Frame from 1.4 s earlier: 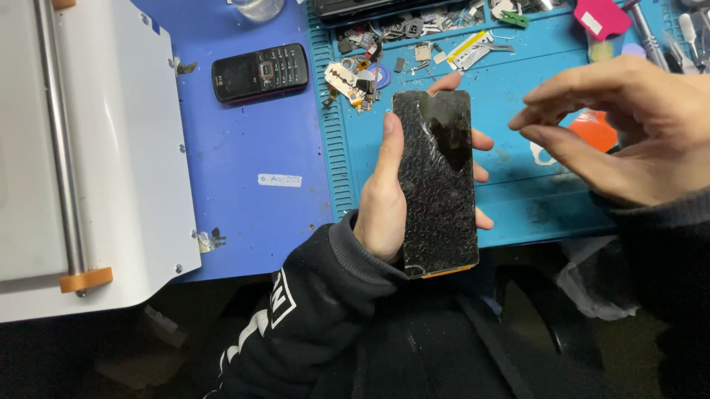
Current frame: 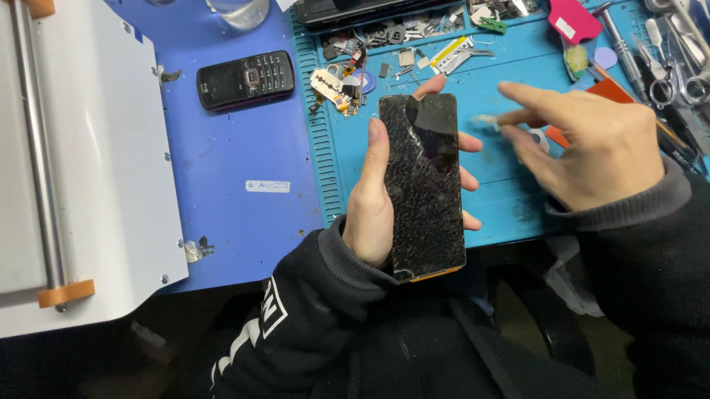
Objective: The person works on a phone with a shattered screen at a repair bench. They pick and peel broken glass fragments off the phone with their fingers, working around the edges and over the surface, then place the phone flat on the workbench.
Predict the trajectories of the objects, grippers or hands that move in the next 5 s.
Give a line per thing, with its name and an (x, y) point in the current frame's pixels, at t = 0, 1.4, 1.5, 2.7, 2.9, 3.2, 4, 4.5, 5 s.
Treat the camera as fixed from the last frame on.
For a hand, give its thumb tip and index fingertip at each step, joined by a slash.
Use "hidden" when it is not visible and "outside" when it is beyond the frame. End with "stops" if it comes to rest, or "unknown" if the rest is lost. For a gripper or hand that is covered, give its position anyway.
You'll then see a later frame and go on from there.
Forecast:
shattered black phone screen: (423, 187) (424, 185) (424, 185) (401, 159) (403, 164) (409, 157) (413, 186) (410, 187) (416, 193)
crumpled scrap of clear film: (485, 121) hidden hidden hidden hidden (479, 150) hidden hidden hidden
left hand: (365, 118)/(435, 79) (366, 118)/(441, 85) (366, 118)/(442, 87) (365, 185)/(385, 73) (372, 185)/(386, 76) (389, 206)/(401, 70) (361, 172)/(405, 98) (349, 163)/(399, 88) (374, 159)/(411, 90)
right hand: (517, 138)/(499, 107) (511, 134)/(497, 120) (509, 130)/(486, 108) (417, 180)/(396, 128) (420, 189)/(406, 141) (423, 168)/(427, 143) (438, 144)/(440, 129) (448, 137)/(433, 121) (438, 142)/(426, 143)

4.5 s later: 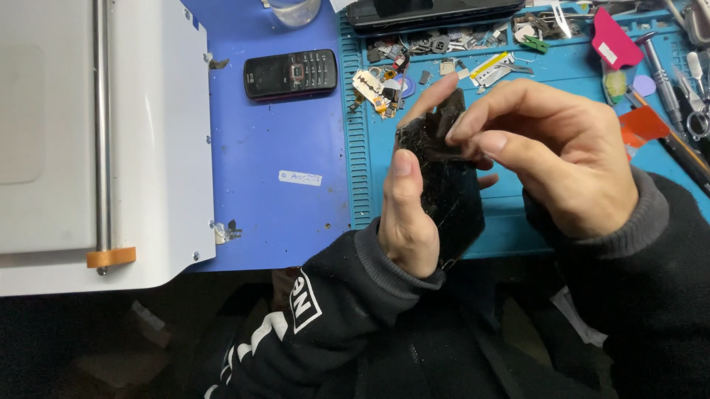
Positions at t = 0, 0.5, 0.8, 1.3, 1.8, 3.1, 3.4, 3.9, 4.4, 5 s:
shattered black phone screen: (446, 183) (450, 189) (448, 190) (445, 187) (445, 188) (435, 185) (442, 190) (437, 193) (433, 200) (434, 194)
thin clear film fragment: (446, 156) (437, 154) (434, 153) (429, 151) (424, 145) (407, 139) (406, 142) (403, 136) (400, 145) (406, 142)
left hand: (395, 152)/(441, 93) (416, 151)/(452, 96) (408, 161)/(438, 108) (398, 156)/(430, 98) (397, 160)/(426, 96) (380, 151)/(417, 105) (389, 164)/(422, 101) (381, 157)/(418, 102) (378, 150)/(406, 87) (391, 166)/(420, 102)
right hand: (485, 140)/(470, 125) (475, 144)/(462, 145) (450, 164)/(461, 121) (470, 160)/(462, 132) (443, 155)/(450, 148) (446, 157)/(455, 116) (428, 146)/(431, 130) (424, 158)/(425, 145) (423, 176)/(444, 171) (421, 160)/(442, 73)

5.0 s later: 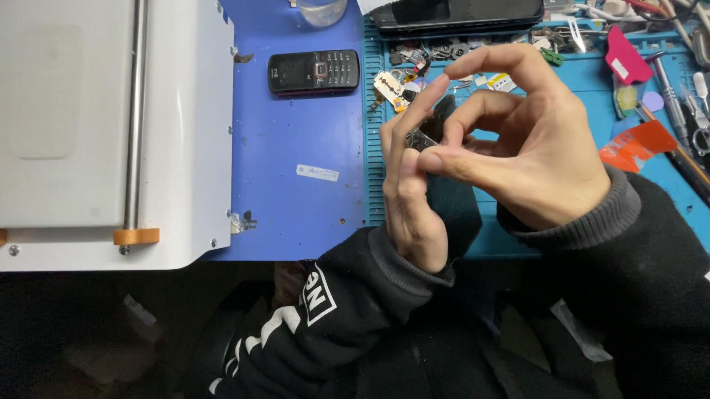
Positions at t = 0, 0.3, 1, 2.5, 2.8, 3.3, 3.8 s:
thin clear film fragment: (423, 140) (419, 134) (437, 148) hidden hidden hidden hidden
left hand: (408, 161)/(438, 102) (400, 156)/(423, 85) (393, 144)/(415, 79) (387, 127)/(426, 78) (391, 122)/(431, 79) (396, 114)/(445, 73) (397, 122)/(446, 79)
right hand: (437, 157)/(462, 74) (437, 143)/(440, 119) (455, 148)/(455, 120) (584, 139)/(617, 131) (556, 146)/(562, 131) (559, 151)/(566, 129) (536, 164)/(566, 138)

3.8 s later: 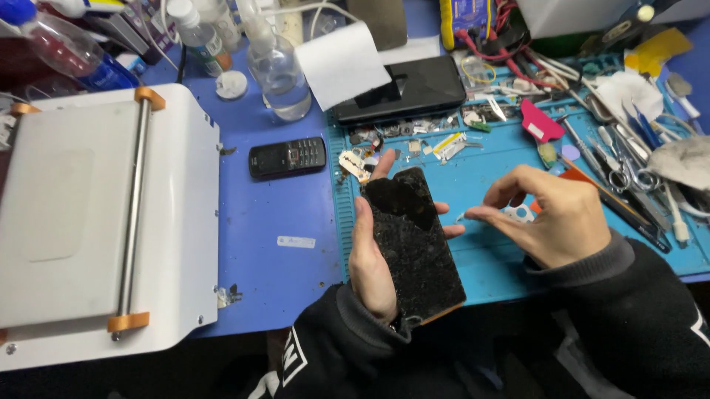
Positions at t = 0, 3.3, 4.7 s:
shattered black phone screen: (415, 246) (417, 233) (442, 161)
crumpled scrap of clear film: (463, 217) (442, 207) (442, 207)
left hand: (351, 195)/(391, 156) (358, 186)/(414, 148) (420, 235)/(399, 137)
right hand: (479, 214)/(498, 190) (544, 55)/(542, 27) (529, 128)/(523, 110)

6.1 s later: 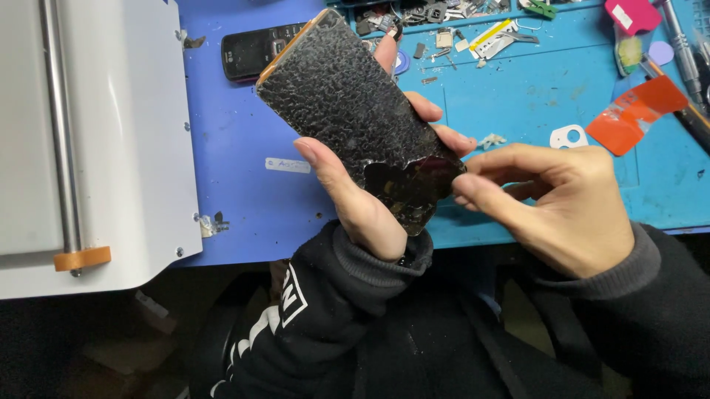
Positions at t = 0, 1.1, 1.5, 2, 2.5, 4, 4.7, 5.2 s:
left hand: (285, 147)/(376, 58) (308, 173)/(377, 62) (303, 165)/(364, 60) (281, 151)/(365, 62) (290, 153)/(377, 59) (296, 139)/(376, 61) stops
right hand: (469, 182)/(467, 170) (464, 176)/(466, 158) (467, 158)/(480, 162) (508, 159)/(513, 155) (540, 153)/(545, 166) (463, 165)/(474, 161) (498, 171)/(505, 162) (535, 134)/(530, 138)

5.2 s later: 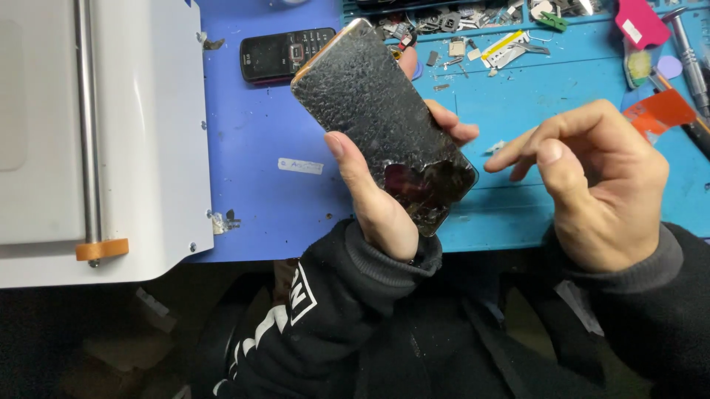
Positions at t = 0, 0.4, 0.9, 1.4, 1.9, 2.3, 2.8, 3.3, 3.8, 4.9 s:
shattered black phone screen: (385, 125) (390, 124) (384, 127) (385, 125) (382, 126) (383, 125) (383, 121) (392, 120) (405, 145) (405, 132)
left hand: (315, 139)/(398, 66) (328, 159)/(408, 69) (328, 145)/(404, 69) (336, 148)/(406, 66) (318, 150)/(400, 65) (320, 165)/(392, 55) (321, 157)/(396, 55) (347, 154)/(409, 59) (350, 156)/(413, 62) (342, 136)/(432, 76)
right hand: (546, 142)/(539, 145) (496, 178)/(504, 155) (508, 172)/(481, 151) (492, 167)/(483, 151) (488, 162)/(489, 150) (499, 157)/(504, 150) (521, 165)/(510, 159) (501, 169)/(470, 148) (489, 185)/(473, 161) (514, 174)/(506, 173)

